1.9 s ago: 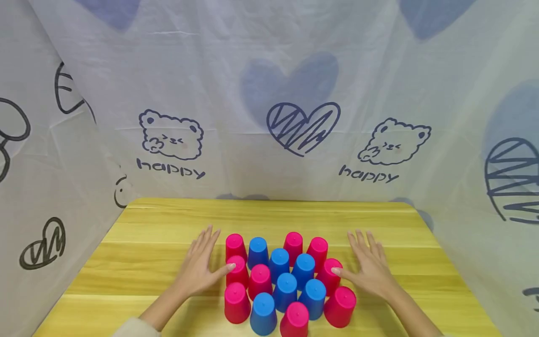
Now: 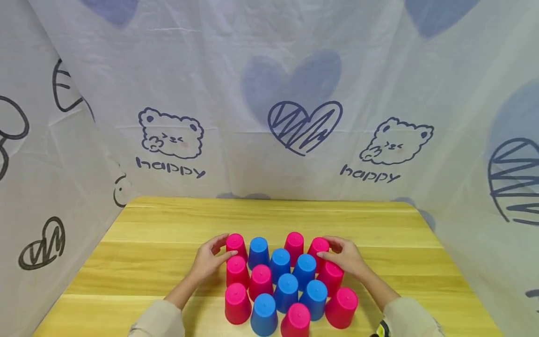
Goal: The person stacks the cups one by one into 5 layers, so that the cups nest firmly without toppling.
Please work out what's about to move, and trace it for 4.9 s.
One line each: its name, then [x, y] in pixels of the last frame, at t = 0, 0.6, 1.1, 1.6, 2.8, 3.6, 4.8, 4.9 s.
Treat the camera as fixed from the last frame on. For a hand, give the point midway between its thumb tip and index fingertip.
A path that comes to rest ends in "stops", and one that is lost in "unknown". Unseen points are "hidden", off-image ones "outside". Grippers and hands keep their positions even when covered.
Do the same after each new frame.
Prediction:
pink plastic cup: [237, 246] [236, 246] [236, 243] [239, 240] [253, 228] [261, 226] stops
left hand: [233, 238] [235, 238] [234, 235] [238, 229] [252, 220] [259, 218] [249, 217] [248, 218]

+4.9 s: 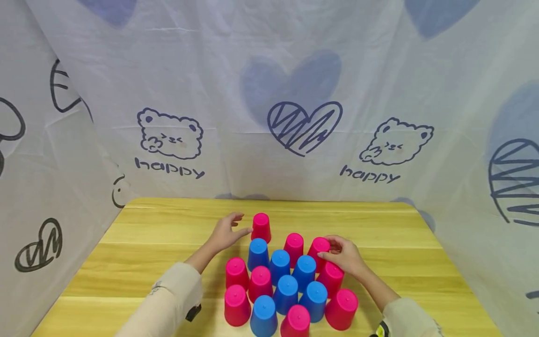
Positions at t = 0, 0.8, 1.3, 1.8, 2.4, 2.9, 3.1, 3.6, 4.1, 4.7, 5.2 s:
pink plastic cup: [318, 252] [320, 243] [318, 230] [309, 221] [291, 222] [285, 226] [285, 226] [284, 228] stops
left hand: [247, 219] [245, 236] [241, 245] [237, 250] [236, 254] [236, 259] [238, 259] stops
right hand: [317, 242] [319, 230] [318, 219] [307, 211] [289, 213] [285, 215] [286, 215] [283, 218] stops

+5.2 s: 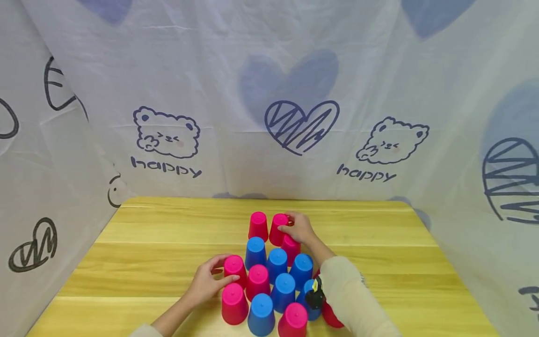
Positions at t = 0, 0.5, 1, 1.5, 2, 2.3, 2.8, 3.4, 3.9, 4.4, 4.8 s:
pink plastic cup: [235, 270] [234, 270] [231, 270] [229, 266] [227, 261] [229, 256] [228, 247] [230, 235] [240, 226] [256, 224] [270, 224]
pink plastic cup: [291, 248] [291, 248] [291, 248] [291, 246] [292, 246] [292, 245] [295, 244] [305, 243] [313, 245] stops
left hand: [238, 260] [236, 261] [234, 260] [231, 254] [228, 247] [229, 244] [226, 235] [229, 223] [238, 214] [253, 211] [268, 213]
right hand: [280, 218] [284, 216] [287, 222] [288, 230] [288, 234] [289, 236] [291, 235] [302, 232] [310, 231] [314, 233] [314, 230]

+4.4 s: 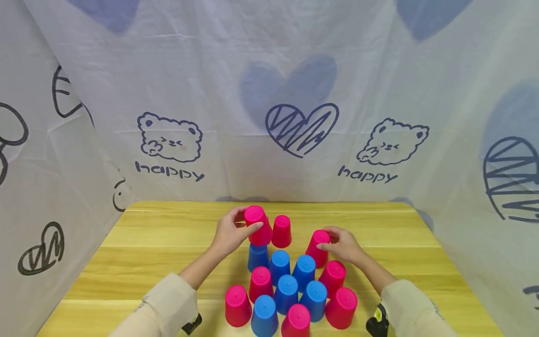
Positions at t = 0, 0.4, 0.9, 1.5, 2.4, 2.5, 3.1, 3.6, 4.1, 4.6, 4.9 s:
pink plastic cup: [258, 226] [272, 226] [281, 225] [294, 225] [303, 228] [303, 229] [306, 231] [308, 231] [306, 233] stops
pink plastic cup: [318, 248] [318, 245] [321, 247] [320, 243] [322, 240] stops
left hand: [255, 213] [270, 215] [278, 213] [291, 215] [301, 220] [302, 221] [302, 223] [304, 223] [302, 222] [301, 221] [299, 219]

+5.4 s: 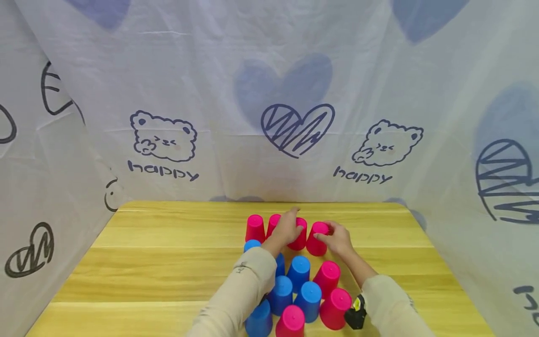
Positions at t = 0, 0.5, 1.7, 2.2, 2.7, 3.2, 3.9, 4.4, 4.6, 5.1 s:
left hand: [298, 215] [291, 209] [264, 220] [255, 226] [253, 238] [244, 249] [236, 269] [235, 280] [236, 282] [237, 289]
right hand: [315, 226] [315, 223] [323, 218] [327, 218] [329, 228] [327, 240] [323, 255] [323, 261] stops

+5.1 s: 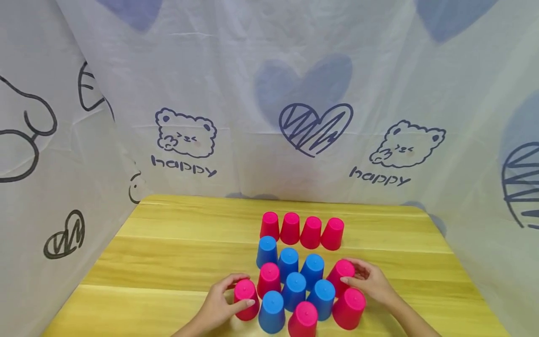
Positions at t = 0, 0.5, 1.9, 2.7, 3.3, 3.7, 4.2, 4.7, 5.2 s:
pink plastic cup: [341, 276] [342, 273] [357, 241] [354, 237] stops
pink plastic cup: [246, 300] [246, 300] [245, 300] [246, 300] [244, 300] [237, 289] [234, 272] [238, 247] [245, 233]
left hand: [251, 282] [251, 283] [251, 286] [251, 287] [248, 286] [241, 275] [239, 261] [240, 238] [248, 226]
right hand: [337, 263] [339, 259] [353, 228] [350, 224] [355, 224] [366, 224] [355, 235] [351, 246] [350, 261]

